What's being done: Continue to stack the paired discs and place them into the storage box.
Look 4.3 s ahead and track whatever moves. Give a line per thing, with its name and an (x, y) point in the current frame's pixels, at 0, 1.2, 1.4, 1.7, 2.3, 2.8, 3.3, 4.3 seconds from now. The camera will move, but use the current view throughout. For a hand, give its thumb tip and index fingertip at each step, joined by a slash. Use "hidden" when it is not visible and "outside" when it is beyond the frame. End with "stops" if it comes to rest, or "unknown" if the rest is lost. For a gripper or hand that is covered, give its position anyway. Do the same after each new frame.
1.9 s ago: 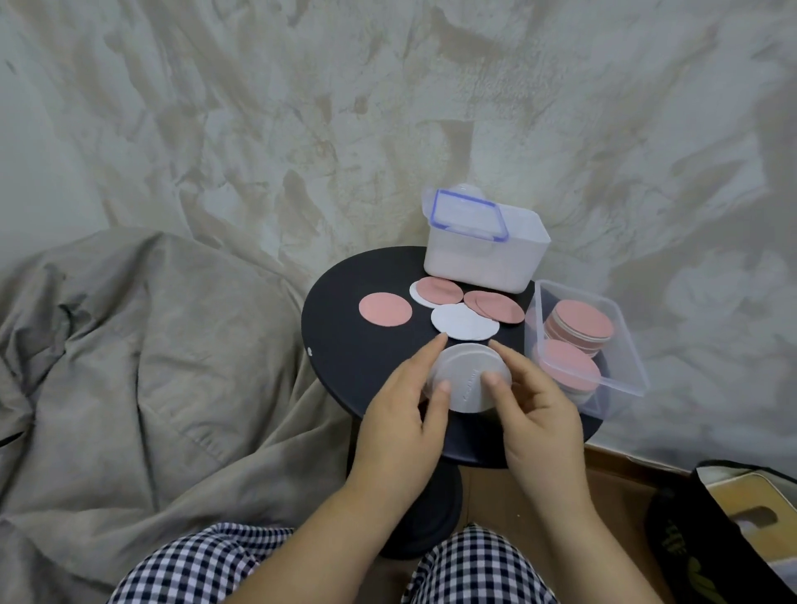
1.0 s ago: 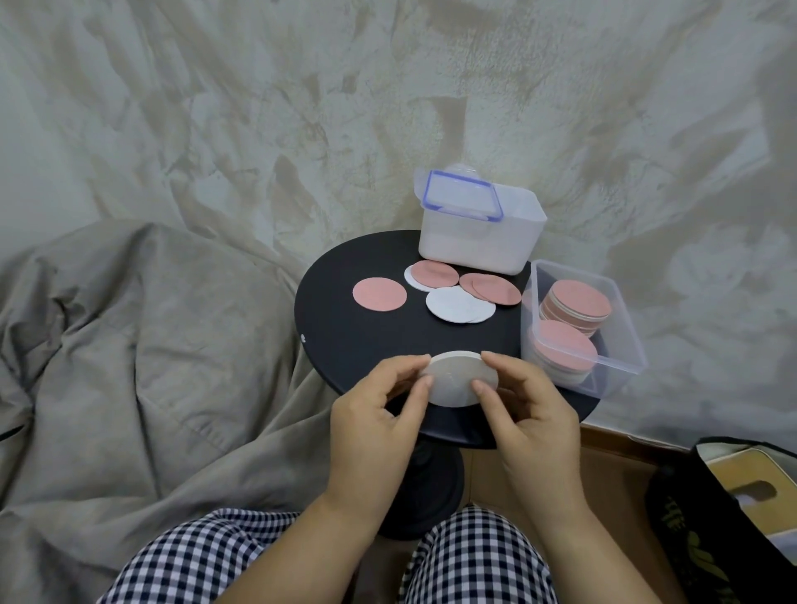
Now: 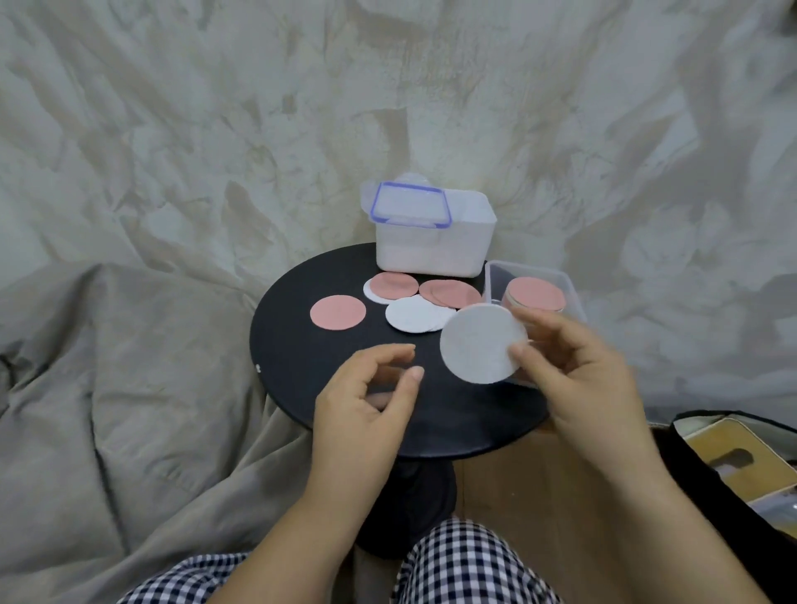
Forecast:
stack of white discs: (482, 344) (525, 334) stops
pink disc: (337, 311) (337, 311) (337, 311) (337, 311) (337, 311) (348, 336) (328, 361) (367, 397)
pink disc: (456, 294) (456, 294) (456, 294) (456, 294) (456, 294) (462, 293) (408, 355) (418, 402)
left hand: (417, 371)/(421, 354) (516, 359)/(506, 321) (516, 359)/(505, 321) (516, 358)/(505, 320) (446, 334)/(445, 306) (354, 364)/(359, 327) (334, 389)/(332, 370) (370, 400)/(382, 388)
right hand: (508, 346)/(509, 309) (535, 320)/(520, 316) (531, 321)/(511, 316) (521, 334)/(512, 315) (501, 296)/(492, 290) (388, 313)/(410, 276) (386, 405)/(381, 360) (422, 402)/(432, 398)

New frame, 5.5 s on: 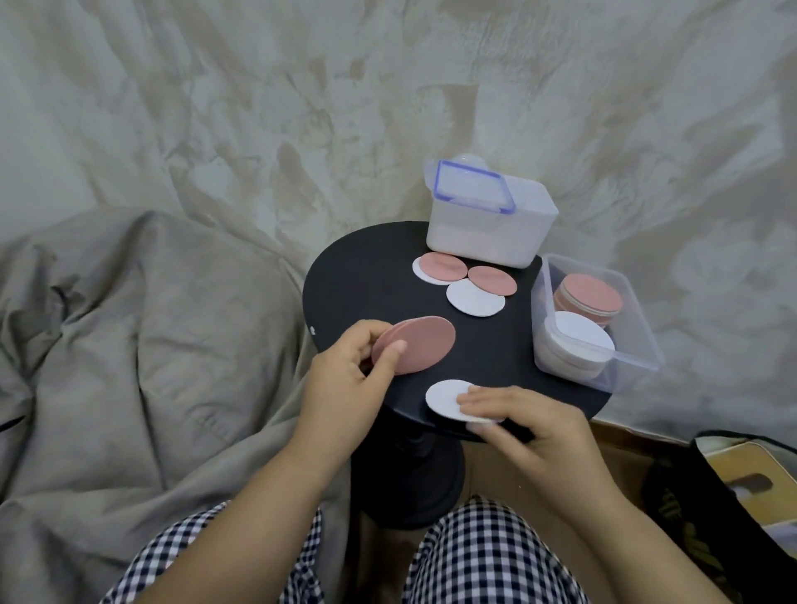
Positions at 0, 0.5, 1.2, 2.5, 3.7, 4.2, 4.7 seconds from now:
pink disc: (405, 346) (442, 359) hidden hidden hidden hidden hidden
pink disc: (418, 344) (452, 357) hidden hidden hidden hidden hidden
white disc: (458, 400) (490, 359) (464, 361) (494, 363) (585, 330) stops
left hand: (402, 343)/(402, 339) (462, 364)/(469, 342) (443, 354)/(456, 319) (457, 355)/(472, 338) (573, 356)/(570, 308) (572, 356)/(576, 311) (567, 352)/(562, 308)
right hand: (467, 422)/(454, 408) (503, 343)/(507, 315) (485, 362)/(490, 327) (521, 364)/(525, 334) (601, 312)/(577, 306) (579, 319)/(565, 317) (575, 333)/(570, 316)

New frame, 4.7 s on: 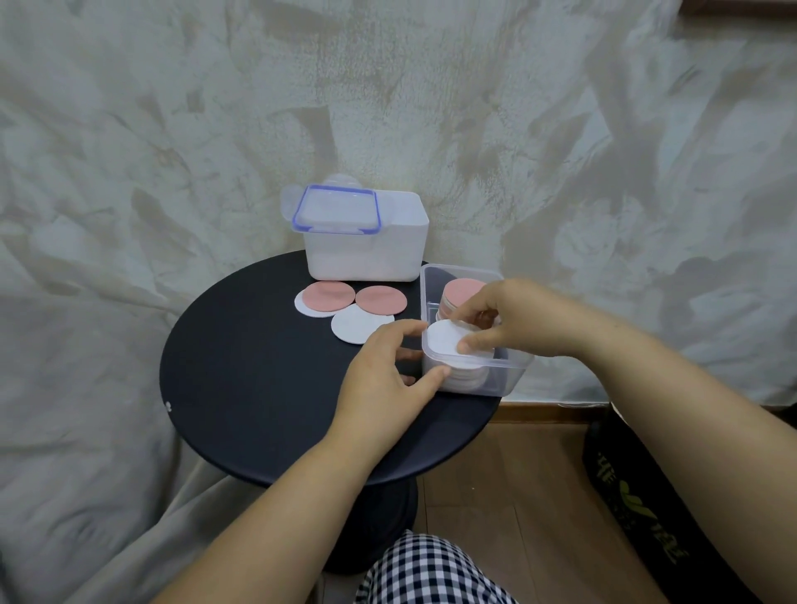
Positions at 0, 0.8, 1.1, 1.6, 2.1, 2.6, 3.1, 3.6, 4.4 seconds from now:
pink disc: (329, 295) (293, 332) (285, 343) (256, 328) (268, 361) (247, 382) (281, 396) (292, 376) hidden
pink disc: (381, 299) (386, 295) (333, 322) (327, 359) (331, 352) (252, 381) (293, 395) (300, 375) hidden
white disc: (360, 324) (340, 325) (332, 350) (348, 346) (348, 346) (345, 378) (361, 439) (370, 377) (330, 361)
white disc: (304, 305) (293, 347) (289, 364) (262, 350) stops
left hand: (445, 368)/(434, 323) (290, 356)/(293, 331) (275, 351)/(281, 346) (217, 341)/(226, 330) (236, 378)/(236, 364) (219, 400)/(208, 396) (254, 413)/(245, 407) (264, 388)/(260, 384) (297, 358)/(309, 320)
right hand: (454, 344)/(451, 325) (314, 331)/(338, 285) (330, 347)/(318, 324) (315, 392)/(314, 358) (351, 331)/(334, 339) (338, 403)/(339, 361) (370, 494)/(358, 457) (398, 357)/(383, 371) (354, 349)/(336, 312)

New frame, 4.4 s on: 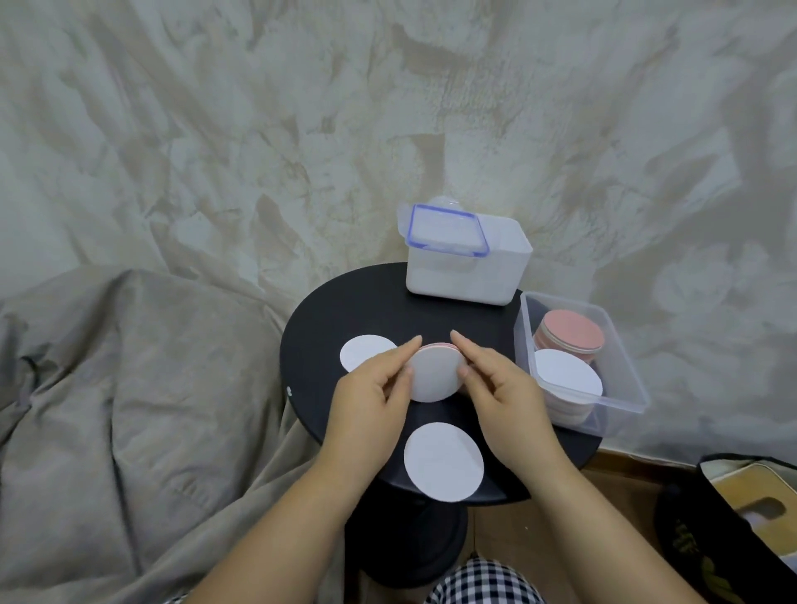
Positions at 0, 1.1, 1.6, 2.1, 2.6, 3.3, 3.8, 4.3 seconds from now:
white disc: (435, 372) (432, 377) (479, 371) (604, 351) (571, 366) (566, 371) stops
white disc: (366, 352) (366, 352) (366, 352) (366, 352) (366, 352) (366, 352) (366, 352) (374, 368)
left hand: (408, 365)/(423, 331) (398, 371)/(408, 354) (443, 358)/(458, 340) (577, 399)/(544, 336) (567, 398)/(548, 345) (565, 400)/(545, 343) (531, 364)/(521, 318) (398, 402)/(386, 371)
right hand: (460, 365)/(446, 327) (460, 371)/(448, 351) (506, 358)/(500, 332) (634, 340)/(623, 320) (588, 349)/(572, 334) (569, 373)/(573, 363) (571, 346)/(558, 331) (415, 513)/(392, 426)

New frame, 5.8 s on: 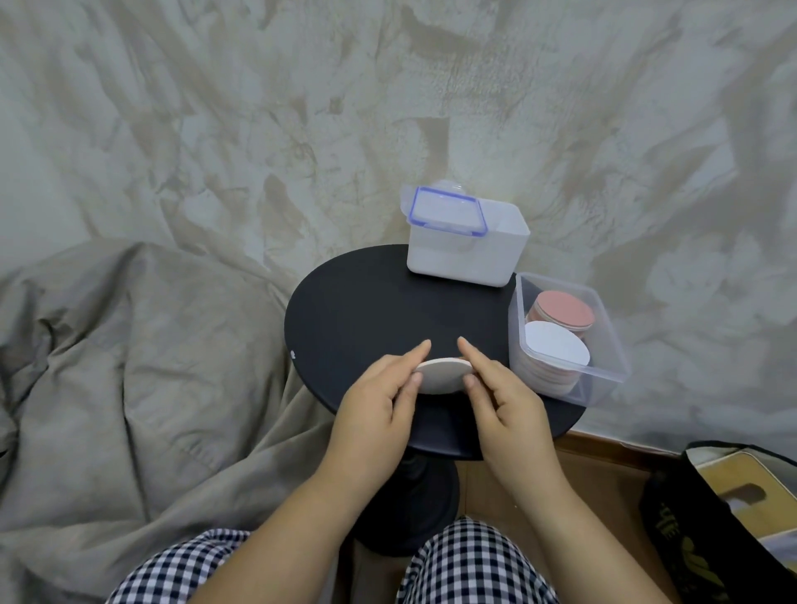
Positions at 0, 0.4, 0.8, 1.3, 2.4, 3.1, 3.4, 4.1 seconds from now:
white disc: (443, 376) (438, 379) (438, 382) (547, 332) (560, 343) (556, 342) (396, 319) (396, 319)
white disc: (443, 374) (438, 377) (438, 380) (546, 332) (560, 343) (555, 342) hidden hidden
clear plastic storage box: (567, 339) (567, 339) (567, 339) (567, 339) (567, 339) (567, 339) (567, 340) (480, 343)
left hand: (418, 372)/(431, 337) (412, 372)/(423, 356) (408, 379)/(416, 363) (486, 363)/(490, 326) (546, 372)/(540, 324) (542, 372)/(539, 323) (547, 376)/(540, 327) (475, 376)/(417, 302)
right hand: (462, 378)/(453, 336) (464, 378)/(463, 359) (463, 385)/(460, 355) (571, 336)/(584, 305) (563, 338)/(558, 319) (558, 346)/(555, 324) (625, 319)/(627, 292) (511, 400)/(527, 340)

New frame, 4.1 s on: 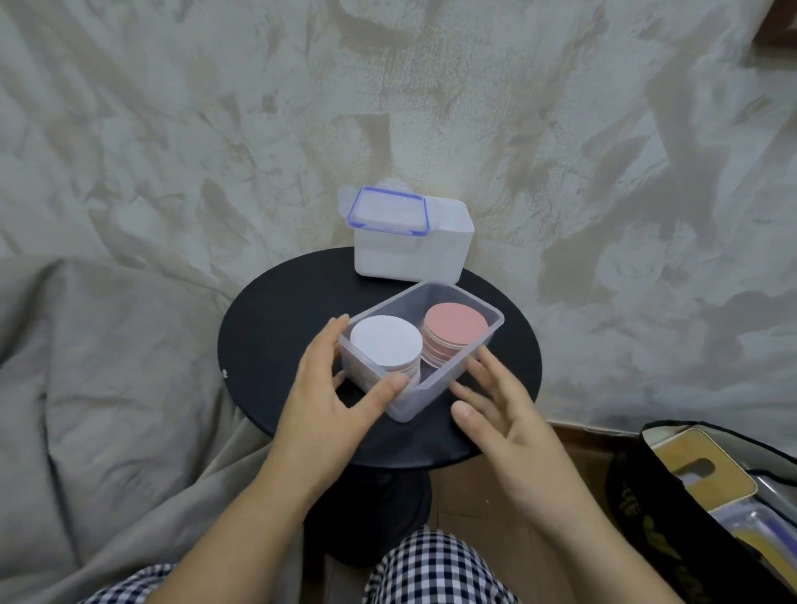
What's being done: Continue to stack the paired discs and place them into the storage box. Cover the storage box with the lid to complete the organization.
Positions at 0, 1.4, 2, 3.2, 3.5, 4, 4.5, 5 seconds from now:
clear plastic storage box: (420, 349) (382, 350) stops
clear lid with blue seal: (387, 210) (387, 210) (387, 210) (270, 221) (304, 248) (327, 259) stops
white plastic box: (412, 242) (412, 242) (412, 242) (412, 242) (415, 233) (414, 229) (416, 204) (416, 174)
left hand: (407, 387)/(351, 310) (331, 389)/(294, 314) (307, 235)/(313, 229) (248, 240)/(237, 229) (285, 273)/(281, 262) (348, 206)/(336, 209) (347, 218)/(366, 203) (352, 204)/(341, 178)
right hand: (451, 407)/(467, 343) (440, 385)/(456, 355) (471, 250)/(483, 232) (458, 226)/(461, 218) (457, 229)/(462, 216) (459, 239)/(468, 216) (447, 232)/(467, 198) (438, 212)/(487, 145)

